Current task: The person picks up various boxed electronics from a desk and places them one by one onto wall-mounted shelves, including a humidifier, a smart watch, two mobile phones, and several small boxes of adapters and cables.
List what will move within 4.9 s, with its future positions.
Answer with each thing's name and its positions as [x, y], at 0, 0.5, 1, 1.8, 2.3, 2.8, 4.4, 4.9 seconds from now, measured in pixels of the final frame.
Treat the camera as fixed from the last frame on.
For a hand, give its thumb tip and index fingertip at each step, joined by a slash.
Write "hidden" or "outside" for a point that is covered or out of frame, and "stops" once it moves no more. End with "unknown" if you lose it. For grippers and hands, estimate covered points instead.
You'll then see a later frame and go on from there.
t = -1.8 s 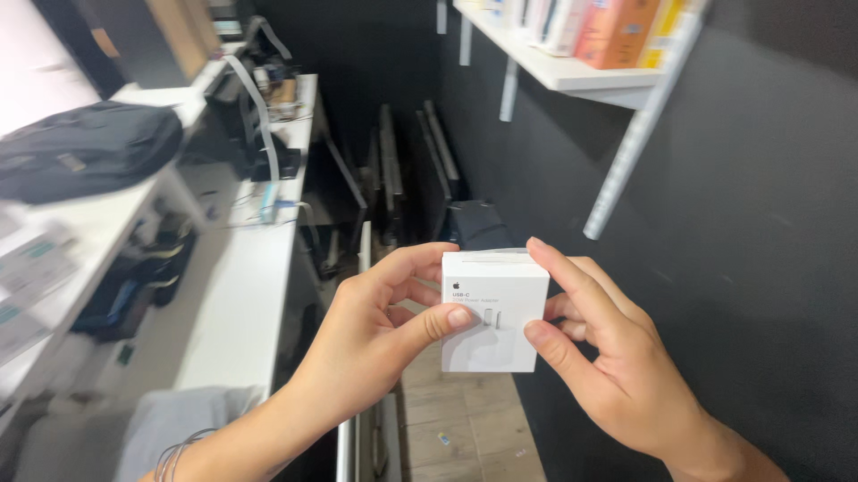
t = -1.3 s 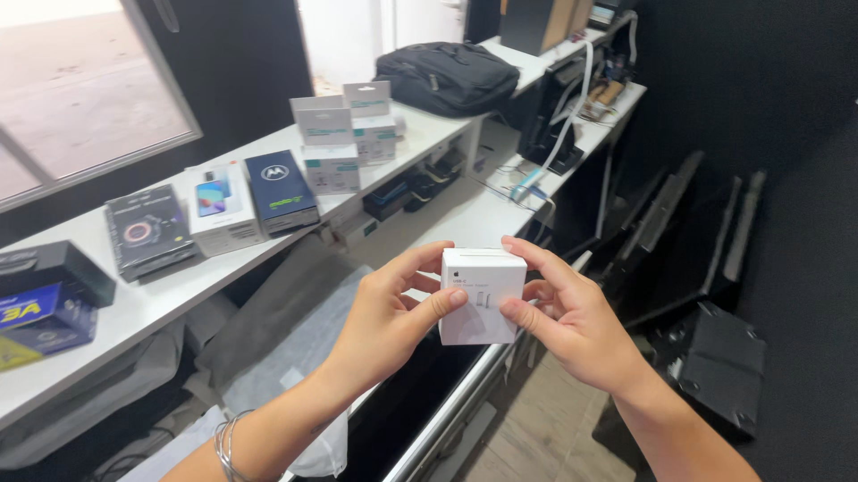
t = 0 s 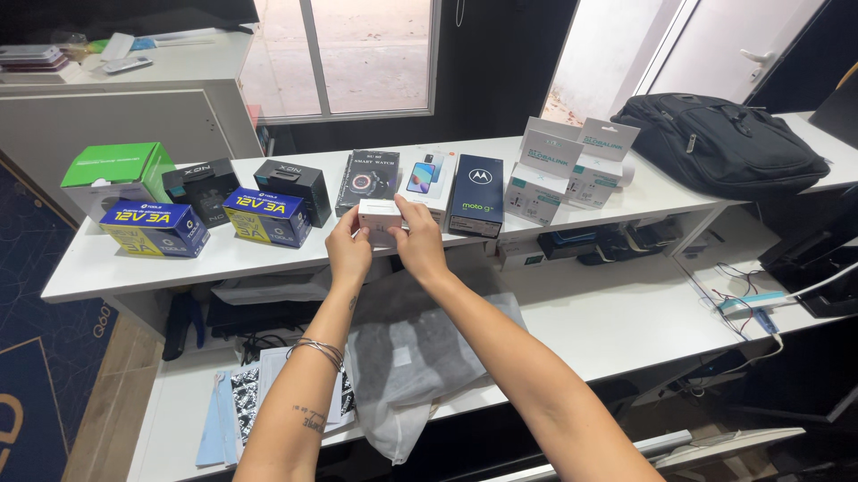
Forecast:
white and teal Globalink adapter box: hidden hidden hidden hidden hidden hidden [576, 232] [575, 179]
left hand: [367, 230]/[361, 205] [469, 258]/[454, 233] unknown
right hand: [391, 228]/[396, 195] [492, 294]/[524, 257] unknown

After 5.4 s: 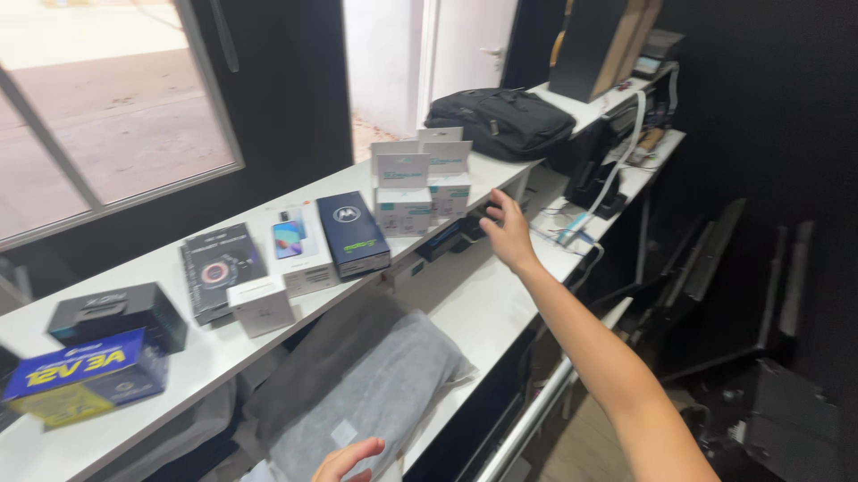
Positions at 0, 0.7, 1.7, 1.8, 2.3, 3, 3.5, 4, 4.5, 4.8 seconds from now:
white and teal Globalink adapter box: hidden hidden hidden hidden hidden hidden [692, 405] [535, 200] [461, 163] [457, 161]

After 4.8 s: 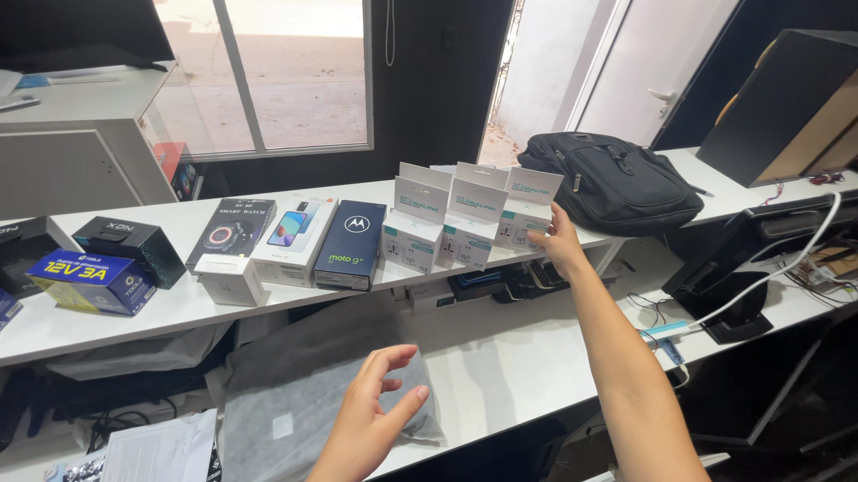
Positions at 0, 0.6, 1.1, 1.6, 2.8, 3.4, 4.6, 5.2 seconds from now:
white and teal Globalink adapter box: [527, 213] [478, 159] stops
white and teal Globalink adapter box: hidden hidden hidden hidden hidden hidden [408, 435] [486, 220]
left hand: [422, 391]/[418, 357] outside unknown
right hand: [528, 234]/[544, 201] outside unknown

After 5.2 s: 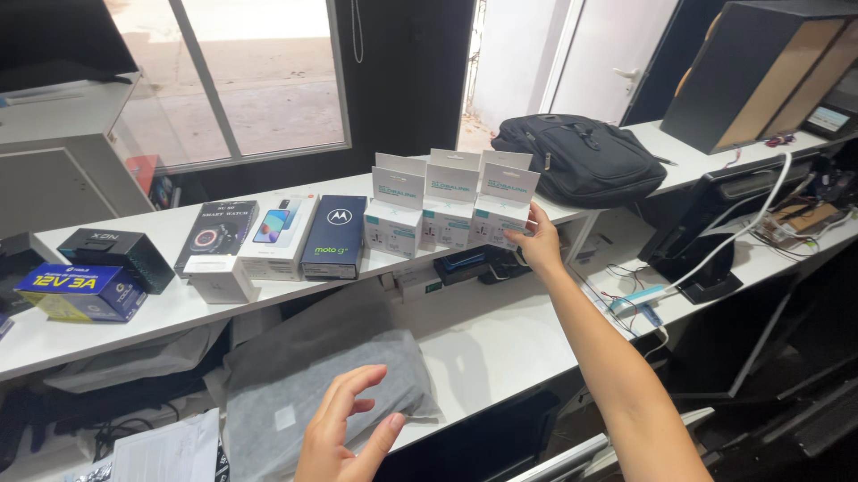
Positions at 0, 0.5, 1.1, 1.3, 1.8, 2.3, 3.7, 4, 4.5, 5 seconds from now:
left hand: [398, 417]/[388, 373] [398, 393]/[390, 355] [463, 430]/[472, 385] outside unknown
right hand: [507, 233]/[522, 198] [490, 223]/[520, 197] [561, 379]/[605, 337] outside unknown

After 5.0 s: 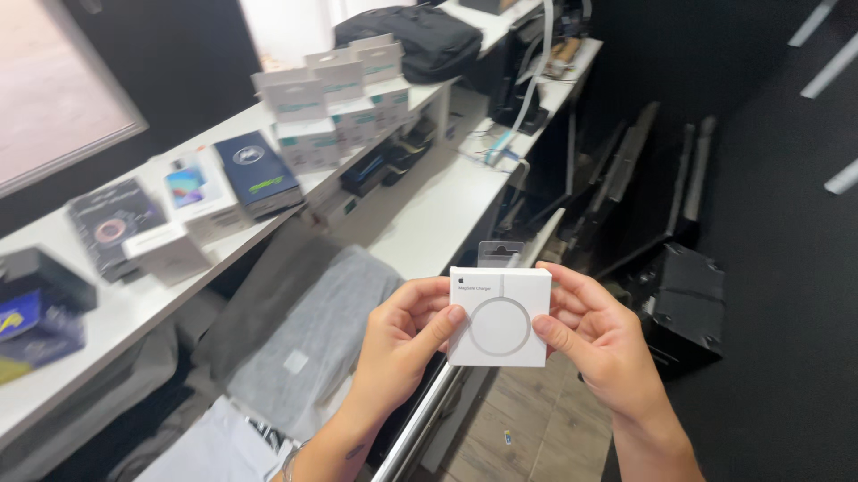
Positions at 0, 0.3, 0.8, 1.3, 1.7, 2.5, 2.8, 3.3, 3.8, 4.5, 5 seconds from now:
white Apple MagSafe charger box: [499, 317] [432, 323] [246, 355] [127, 277] [219, 157] [241, 169] stops
left hand: [456, 311]/[459, 291] [395, 342]/[388, 319] outside outside outside outside/[255, 469] [481, 407]/[485, 393] unknown
right hand: [537, 323]/[538, 268] [463, 316]/[445, 271] [269, 346]/[253, 319] [153, 269]/[150, 247] [225, 151]/[228, 149] [390, 215]/[392, 212] [681, 470]/[681, 458] outside unknown

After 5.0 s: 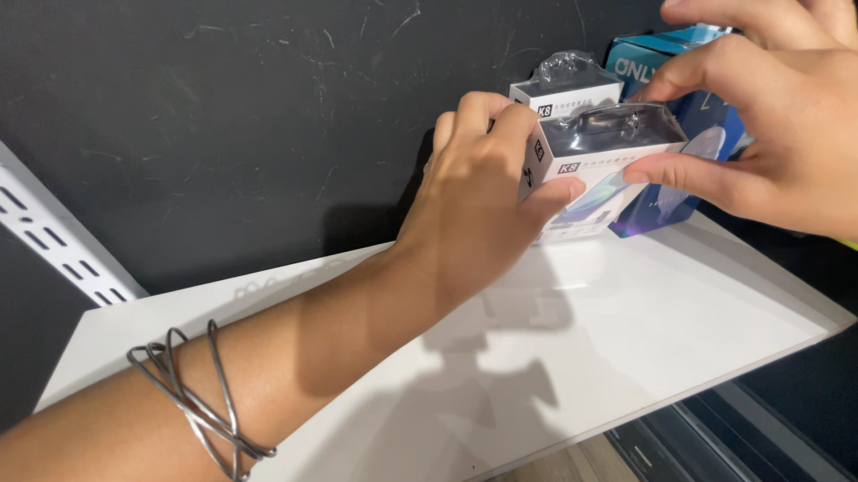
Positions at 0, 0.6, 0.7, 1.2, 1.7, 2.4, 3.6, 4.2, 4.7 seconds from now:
K8 wireless microphone box: [598, 181] [436, 331] [350, 460] hidden hidden hidden hidden hidden hidden
left hand: [571, 187]/[534, 179] [361, 286]/[371, 248] [268, 390]/[250, 388] unknown
right hand: [636, 170]/[664, 91] [558, 305]/[542, 119] [534, 427]/[534, 208] outside unknown

